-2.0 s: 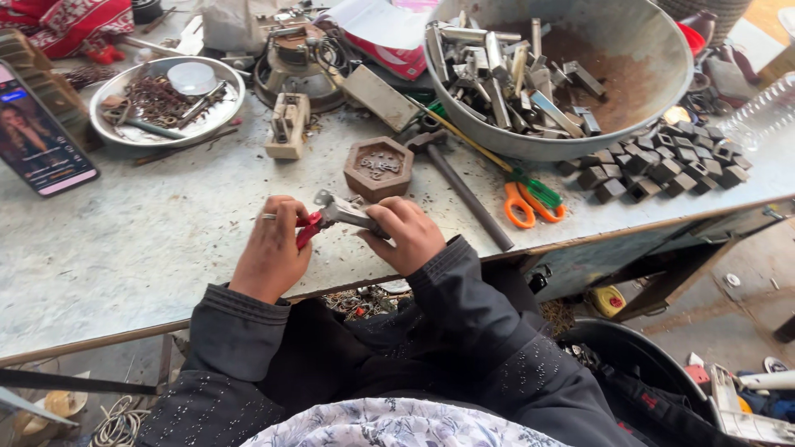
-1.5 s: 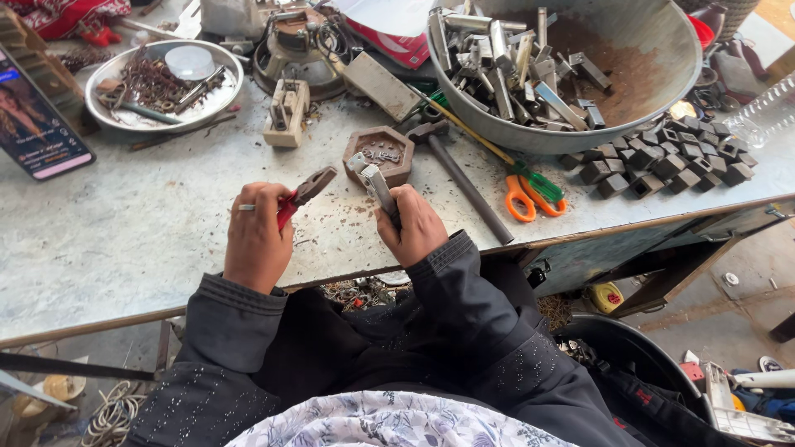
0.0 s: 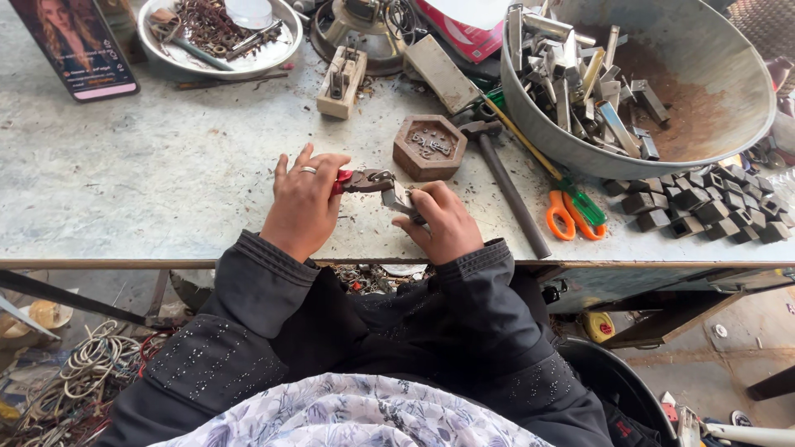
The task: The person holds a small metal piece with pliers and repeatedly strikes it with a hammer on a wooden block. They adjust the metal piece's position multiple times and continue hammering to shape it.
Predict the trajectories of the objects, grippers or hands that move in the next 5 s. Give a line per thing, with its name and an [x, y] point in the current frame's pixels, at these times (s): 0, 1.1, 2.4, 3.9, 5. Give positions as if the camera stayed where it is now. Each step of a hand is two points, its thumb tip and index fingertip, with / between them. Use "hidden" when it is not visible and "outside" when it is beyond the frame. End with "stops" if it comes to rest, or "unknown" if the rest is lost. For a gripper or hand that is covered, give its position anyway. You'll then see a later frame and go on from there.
red-handled pliers: [348, 183] [364, 122] [409, 81] [398, 75] [393, 72]
metal bracket with dark block end: [402, 204] [429, 155] [444, 114] [438, 109] [430, 104]
claw hammer: [507, 185] [507, 185] [507, 185] [580, 135] [577, 143]
left hand: [338, 188]/[344, 158] [356, 131]/[336, 127] [394, 87]/[381, 79] [383, 87]/[375, 81] [379, 83]/[371, 79]
right hand: [395, 222]/[412, 196] [418, 198]/[467, 148] [435, 166]/[452, 132] [593, 200]/[583, 163] [507, 217]/[506, 173]

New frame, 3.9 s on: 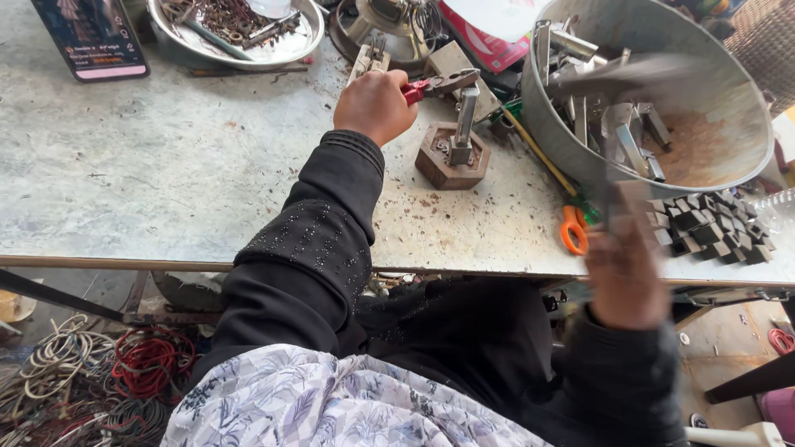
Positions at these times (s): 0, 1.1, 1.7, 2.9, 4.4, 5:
red-handled pliers: [426, 87] [421, 83] [417, 82] [417, 82] [405, 92] [405, 95]
metal bracket with dark block end: [465, 123] [456, 117] [453, 109] [452, 113] [450, 118] [449, 124]
claw hammer: [617, 161] [607, 167] [519, 174] [535, 181] [531, 190] [532, 190]
left hand: [410, 98]/[402, 91] [406, 93]/[397, 88] [404, 90]/[396, 85] [404, 94]/[393, 88] [394, 104]/[382, 89] [393, 103]/[382, 87]
right hand: [629, 225]/[613, 187] [530, 235]/[532, 192] [532, 227]/[537, 198] [522, 223]/[533, 194] [522, 228]/[527, 198] [521, 230]/[530, 200]

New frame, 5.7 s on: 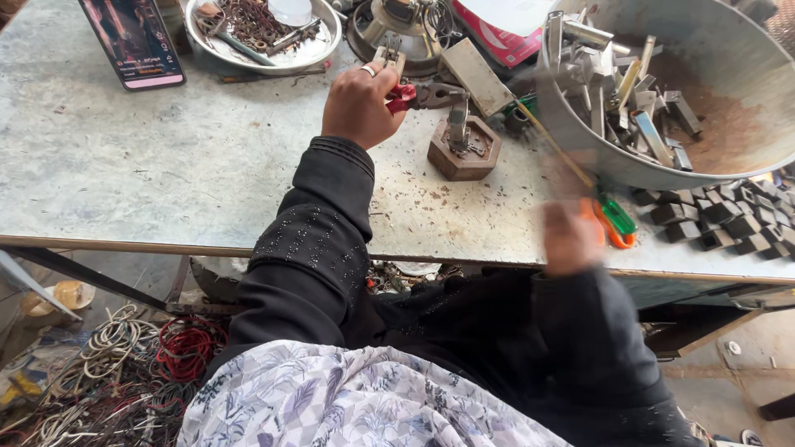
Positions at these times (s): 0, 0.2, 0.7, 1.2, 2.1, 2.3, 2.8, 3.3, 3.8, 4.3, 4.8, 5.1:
red-handled pliers: [414, 97] [417, 99] [418, 99] [414, 108] [414, 106] [418, 95] [403, 83] [410, 83] [436, 111] [460, 146] [475, 145] [475, 149]
metal bracket with dark block end: [458, 122] [461, 127] [463, 126] [459, 135] [460, 133] [464, 119] [456, 103] [460, 102] [490, 137] [501, 190] stops
claw hammer: [565, 161] [560, 158] [617, 148] [672, 146] [702, 142] [525, 176] [548, 171] [531, 171] [542, 181] stops
left hand: [404, 101]/[391, 87] [404, 101]/[395, 77] [409, 103]/[399, 84] [403, 111]/[397, 93] [402, 104]/[394, 94] [404, 98]/[395, 87] [403, 96]/[380, 100] [405, 97]/[386, 95] [428, 117]/[415, 107] [450, 151]/[449, 132] [461, 156]/[461, 128] [460, 158]/[456, 138]
right hand: [534, 207]/[564, 159] [550, 222]/[579, 168] [595, 204]/[633, 153] [607, 207]/[635, 156] [654, 211]/[693, 162] [527, 227]/[529, 181] [544, 216]/[560, 179] [536, 216]/[548, 180] [542, 218]/[559, 188] [493, 209]/[511, 184] [481, 217]/[504, 194] [480, 220]/[486, 198]

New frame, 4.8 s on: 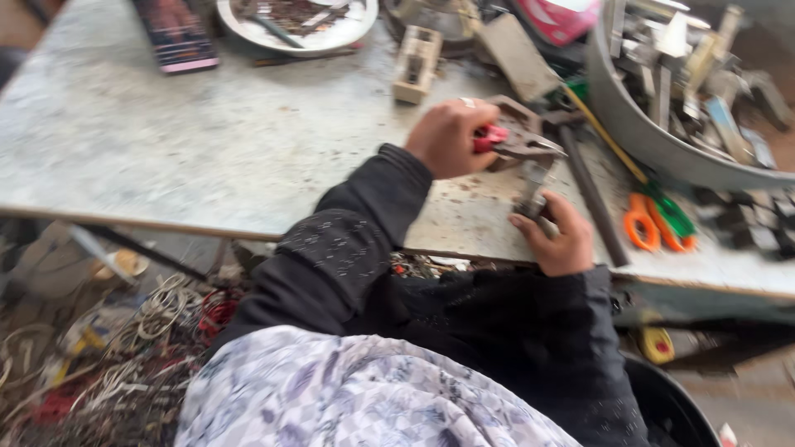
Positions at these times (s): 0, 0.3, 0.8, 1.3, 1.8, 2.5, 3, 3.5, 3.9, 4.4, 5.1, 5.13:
red-handled pliers: [507, 139] [507, 143] [490, 131] [479, 127] [469, 134] [472, 141] [464, 109] [422, 64] [436, 66] [451, 72] [503, 71] [501, 71]
metal bracket with dark block end: [534, 192] [532, 190] [544, 184] [552, 176] [540, 183] [542, 195] [519, 144] [483, 77] [475, 93] [480, 95] [519, 96] [518, 95]
claw hammer: [588, 186] [588, 186] [588, 186] [588, 186] [588, 186] [588, 186] [588, 186] [588, 186] [588, 186] [588, 186] [574, 172] [573, 171]
left hand: [491, 150]/[493, 121] [490, 152]/[487, 130] [477, 132]/[470, 126] [467, 128]/[453, 117] [457, 135]/[447, 123] [459, 141]/[451, 130] [450, 109]/[439, 108] [414, 80]/[398, 73] [427, 82]/[409, 58] [438, 89]/[425, 54] [474, 81]/[473, 71] [472, 81]/[472, 71]
right hand: [510, 216]/[536, 191] [509, 219]/[516, 196] [533, 214]/[547, 187] [543, 200]/[568, 196] [533, 212]/[550, 200] [543, 219]/[549, 190] [557, 206]/[597, 166] [546, 208]/[559, 183] [540, 207]/[550, 185] [531, 206]/[540, 184] [582, 203]/[594, 166] [583, 202]/[598, 164]

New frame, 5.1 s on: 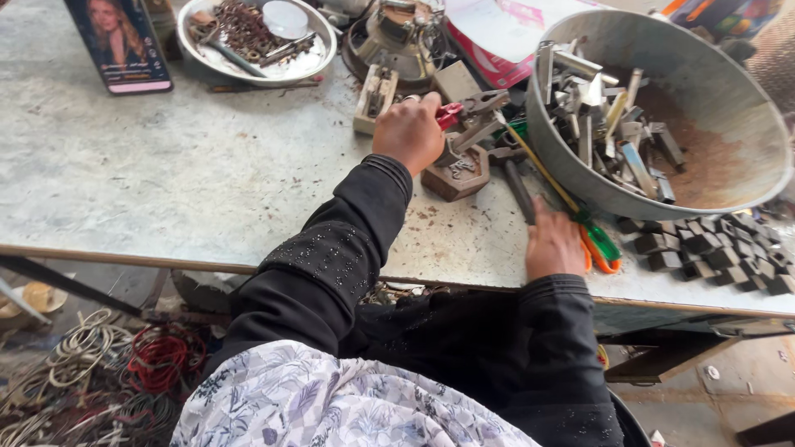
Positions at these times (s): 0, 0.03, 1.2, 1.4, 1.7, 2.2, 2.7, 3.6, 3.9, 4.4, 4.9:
red-handled pliers: [460, 112] [458, 111] [451, 108] [457, 114] [448, 105] [451, 110] [458, 106] [458, 102] [457, 104] [445, 106] [442, 110]
metal bracket with dark block end: [475, 134] [473, 133] [475, 137] [475, 148] [483, 137] [485, 148] [486, 146] [487, 143] [487, 144] [482, 144] [480, 147]
claw hammer: [525, 204] [525, 202] [520, 233] [569, 227] [516, 213] [544, 206] [641, 198] [598, 258] [591, 277] [564, 225] [530, 225]
left hand: [434, 119]/[433, 110] [433, 119]/[432, 110] [418, 117]/[428, 99] [426, 114]/[429, 108] [420, 109]/[423, 110] [422, 105]/[427, 103] [425, 103]/[428, 99] [423, 101]/[428, 91] [420, 101]/[427, 90] [414, 108]/[423, 91] [410, 114]/[423, 96]
right hand: [532, 231]/[541, 197] [533, 230]/[544, 196] [527, 269]/[541, 232] [567, 276]/[590, 243] [529, 257]/[532, 220] [562, 257]/[565, 227] [605, 238]/[617, 229] [568, 287]/[601, 256] [566, 307]/[598, 283] [552, 260]/[553, 229] [524, 251]/[524, 227]

